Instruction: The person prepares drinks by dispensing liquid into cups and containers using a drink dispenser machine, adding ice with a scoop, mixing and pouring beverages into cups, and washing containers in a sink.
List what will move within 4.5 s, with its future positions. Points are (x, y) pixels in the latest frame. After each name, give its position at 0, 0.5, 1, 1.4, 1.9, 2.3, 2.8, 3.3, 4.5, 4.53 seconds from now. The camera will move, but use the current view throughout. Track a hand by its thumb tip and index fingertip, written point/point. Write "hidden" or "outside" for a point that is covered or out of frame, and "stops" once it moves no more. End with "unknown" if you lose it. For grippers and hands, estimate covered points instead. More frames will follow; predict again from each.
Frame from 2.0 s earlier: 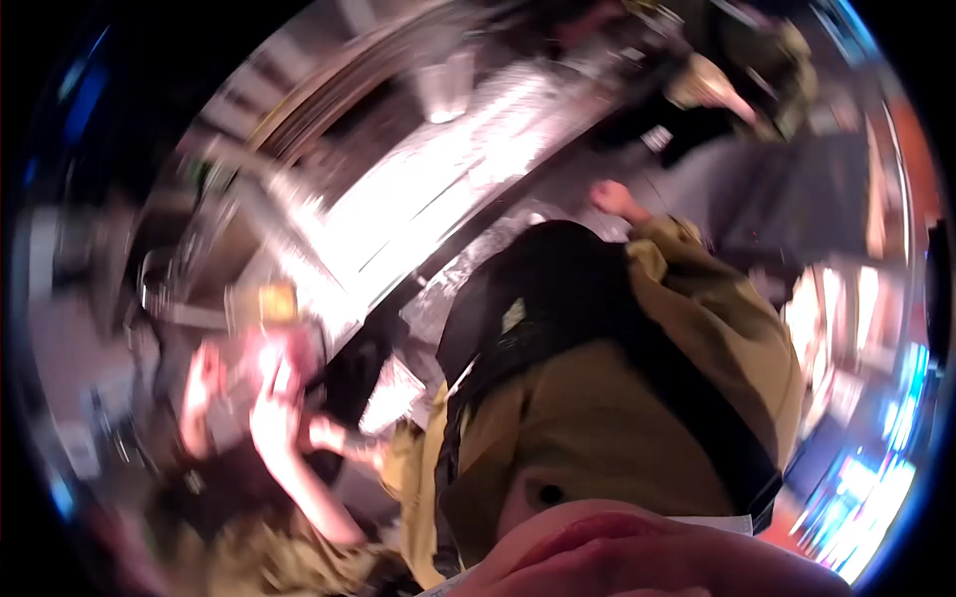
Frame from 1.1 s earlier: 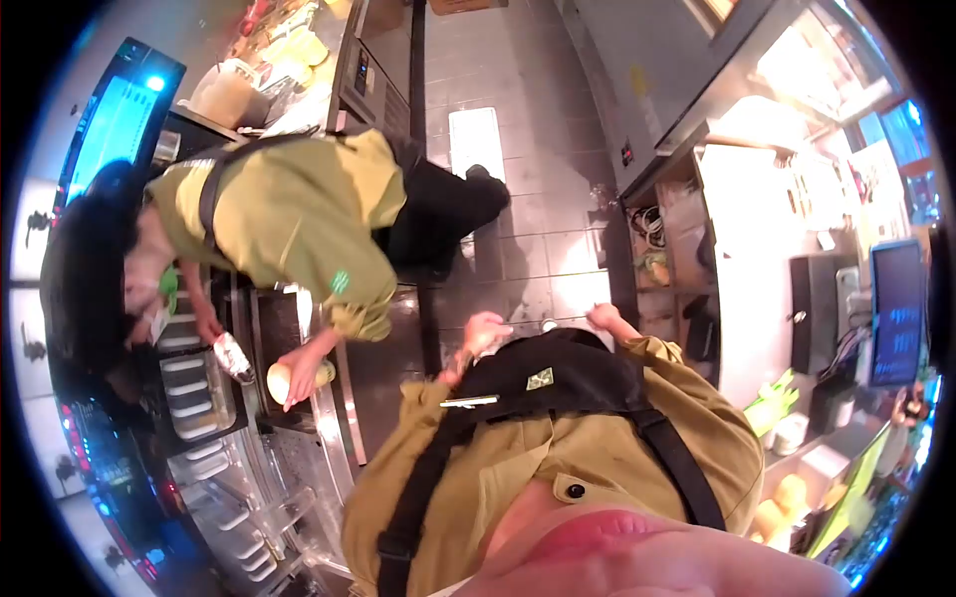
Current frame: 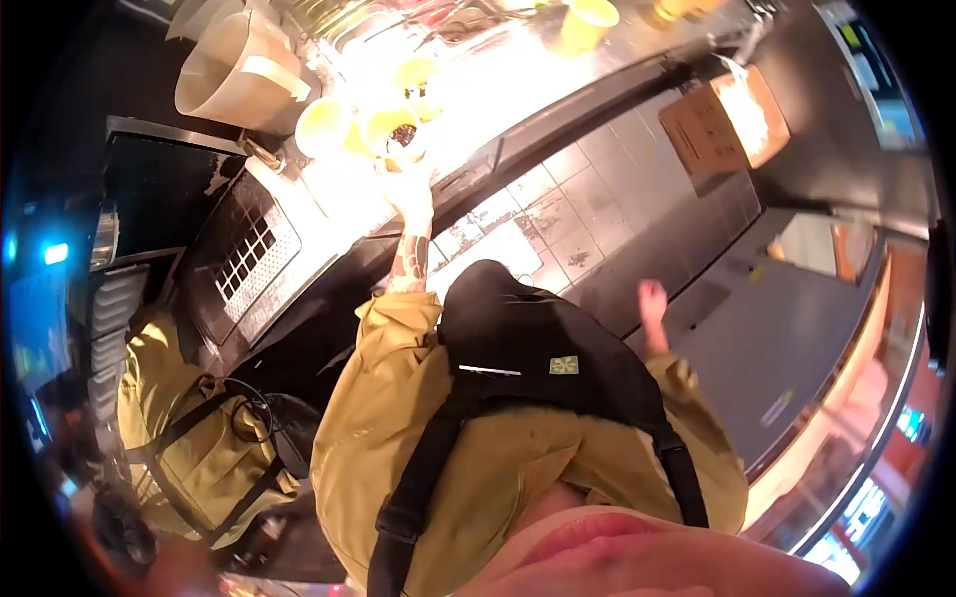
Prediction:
yellow paper cup: (391, 131) (382, 165) (519, 199) (411, 216) (440, 257) (420, 425) (264, 498) (168, 475) hidden hidden
yellow paper cup: (420, 84) (416, 77) (480, 54) (492, 271) (548, 284) (490, 431) (285, 498) (169, 462) hidden hidden
yellow paper cup: (586, 25) (586, 25) (586, 25) (586, 25) outside (422, 205) (327, 204) stops
left hand: (422, 158)/(386, 154) (414, 177)/(388, 180) (469, 205)/(465, 206) (461, 240)/(489, 229) (462, 281)/(520, 253) (431, 430)/(474, 392) (316, 487)/(293, 481) (180, 448)/(175, 458) (178, 379)/(178, 383) (183, 370)/(181, 372)
right hand: (635, 287)/(636, 288) (436, 110)/(433, 78) (491, 109)/(453, 79) (569, 54)/(606, 38) outside/(484, 1) (413, 183)/(377, 154) (350, 246)/(364, 214) (199, 403)/(197, 402) (294, 239)/(343, 246) (301, 221)/(350, 226)

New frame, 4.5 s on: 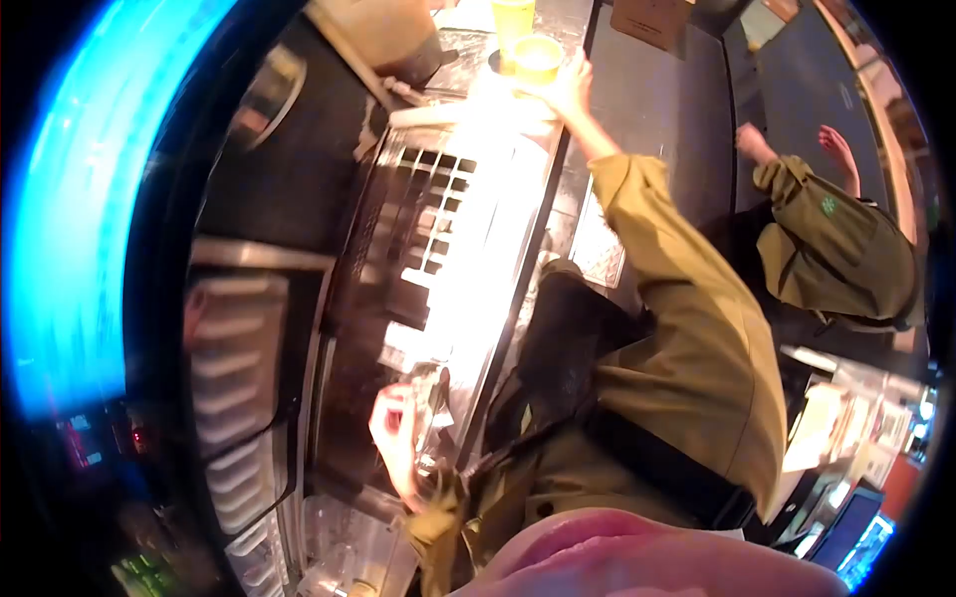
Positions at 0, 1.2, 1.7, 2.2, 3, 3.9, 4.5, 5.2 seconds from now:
yellow paper cup: (536, 69) (416, 154) (356, 163) (336, 154) (326, 157) (312, 133) (313, 138) (319, 144)
left hand: (418, 401)/(416, 408) (441, 135)/(377, 139) (379, 149)/(327, 154) (356, 135)/(304, 145) (345, 137)/(293, 151) (335, 110)/(282, 122) (334, 114)/(287, 125) (340, 116)/(291, 135)
right hand: (522, 84)/(580, 50) outside unknown

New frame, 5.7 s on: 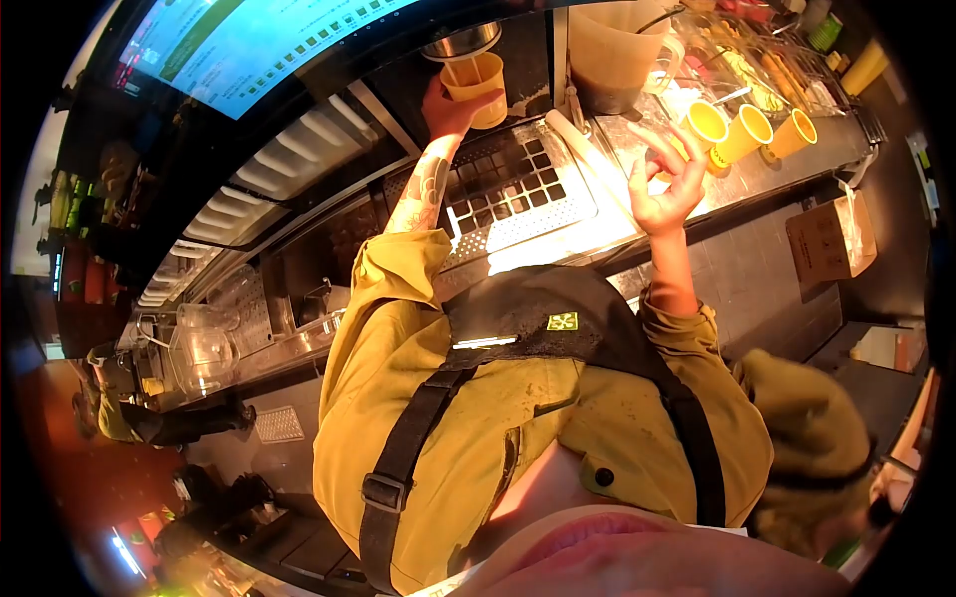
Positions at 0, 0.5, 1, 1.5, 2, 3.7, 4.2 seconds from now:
yellow paper cup: (475, 90) (473, 88) (483, 94) (486, 115) (492, 138) (420, 115) (447, 109)
left hand: (496, 92)/(460, 69) (492, 91)/(457, 69) (495, 100)/(470, 73) (507, 121)/(473, 100) (512, 144)/(481, 125) (456, 101)/(437, 81) (465, 107)/(429, 89)
right hand: (636, 157)/(671, 126) (634, 157)/(667, 126) (634, 186)/(671, 155) (634, 208)/(663, 177) (615, 240)/(636, 208) (551, 208)/(555, 179) (597, 232)/(608, 201)

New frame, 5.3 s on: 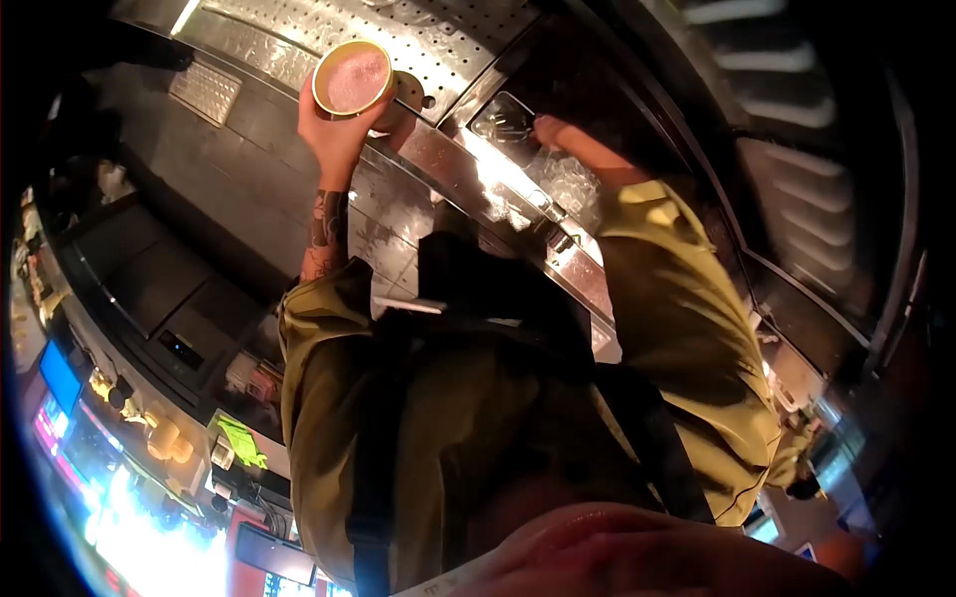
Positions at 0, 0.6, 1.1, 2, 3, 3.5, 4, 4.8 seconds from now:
yellow paper cup: (354, 82) (321, 86) (364, 68) (350, 59) (364, 63) (355, 80) (362, 72) (84, 186)
metal ice scoop: (508, 119) (529, 149) (586, 102) (559, 77) (596, 110) (503, 75) (520, 76) hidden
left hand: (386, 93)/(329, 66) (378, 93)/(302, 72) (401, 95)/(357, 50) (388, 88)/(354, 66) (390, 99)/(348, 39) (390, 96)/(353, 67) (403, 94)/(359, 68) (116, 179)/(98, 168)
right hand: (525, 132)/(535, 132) (550, 120)/(561, 122) (622, 141)/(628, 134) (612, 125)/(643, 134) (634, 153)/(642, 148) (557, 108)/(571, 108) (580, 115)/(586, 115) (472, 141)/(487, 151)

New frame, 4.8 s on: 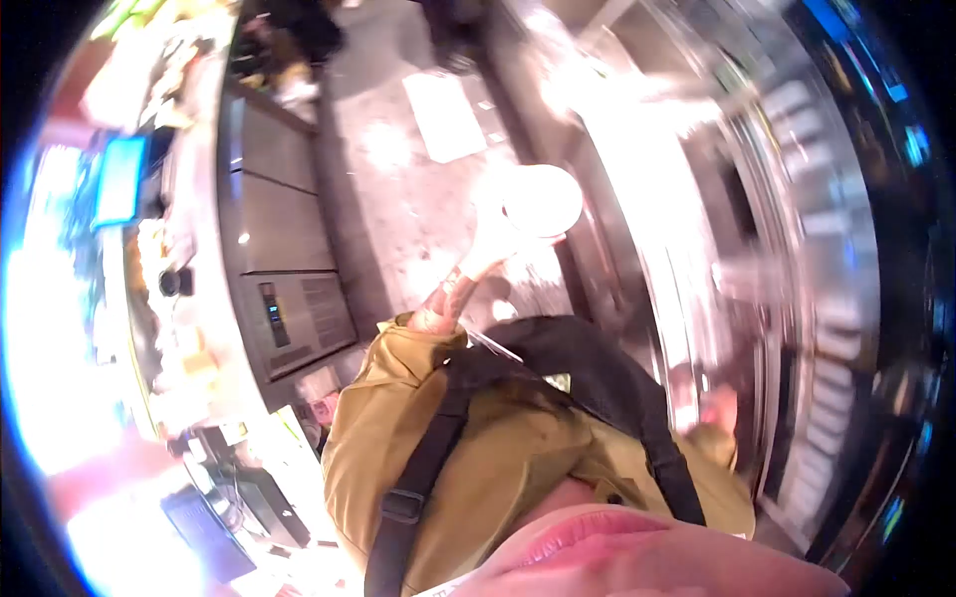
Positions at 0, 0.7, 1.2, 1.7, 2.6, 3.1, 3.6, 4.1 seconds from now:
yellow paper cup: (535, 201) (189, 92) (167, 150) hidden hidden hidden hidden hidden
metal ice scoop: hidden hidden hidden hidden (713, 401) (718, 392) (688, 370) (703, 379)
clear plastic shaker cup: hidden hidden hidden hidden (763, 291) (783, 341) (752, 332) (749, 373)
left hand: (548, 235)/(518, 181) (201, 85)/(181, 98) (230, 108)/(219, 110) (387, 74)/(387, 70) (788, 296)/(790, 269) (782, 351)/(788, 314) (754, 341)/(769, 309) (733, 375)/(760, 351)
right hand: (695, 392)/(697, 401) (457, 121)/(463, 129) (426, 162)/(424, 169) (439, 263)/(434, 268) (455, 468)/(448, 466) (742, 438)/(742, 437) (708, 389)/(709, 387) (723, 420)/(726, 416)

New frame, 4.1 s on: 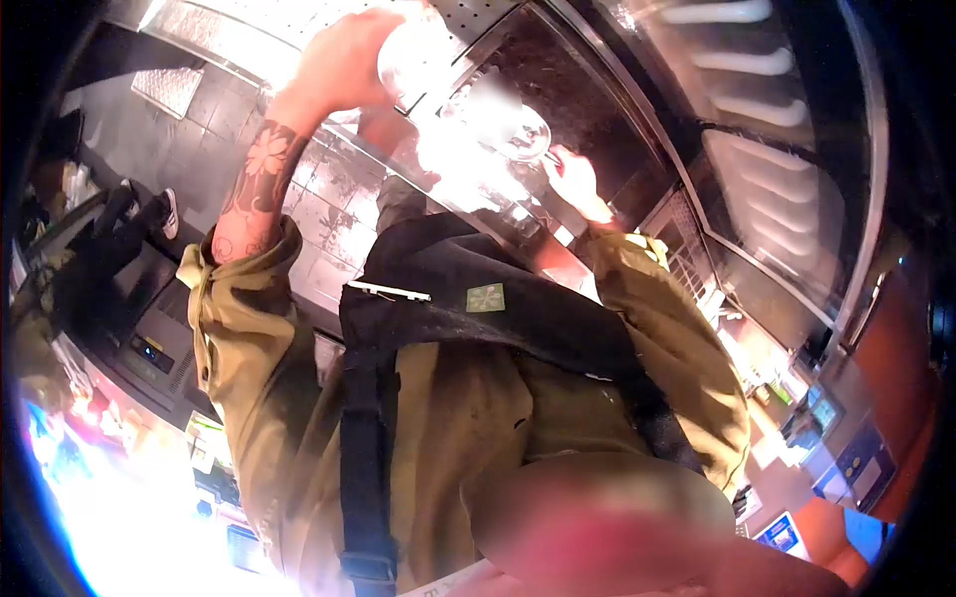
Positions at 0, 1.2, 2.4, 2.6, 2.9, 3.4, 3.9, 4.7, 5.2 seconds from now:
yellow paper cup: hidden (714, 398) (744, 464) (724, 407) (730, 403) (730, 403) (730, 403) hidden hidden
clear plastic shaker cup: (418, 63) (656, 360) (730, 435) (718, 417) (702, 397) (710, 404) stops
long white muddler: (712, 333) (712, 333) (712, 333) (712, 333) (712, 333) (734, 489) (730, 438) stops
left hand: (385, 87)/(403, 20) (635, 379)/(702, 320) (715, 445)/(743, 431) (703, 421)/(732, 415) (686, 408)/(718, 386) (696, 415)/(722, 393) (714, 423)/(724, 415) stops
right hand: (540, 159)/(547, 153) (691, 399)/(684, 412) (734, 450)/(750, 457) (709, 386)/(722, 386) (668, 379)/(680, 380) (721, 528)/(726, 528) (739, 440)/(742, 440) (754, 460)/(752, 459) (751, 448)/(751, 443)

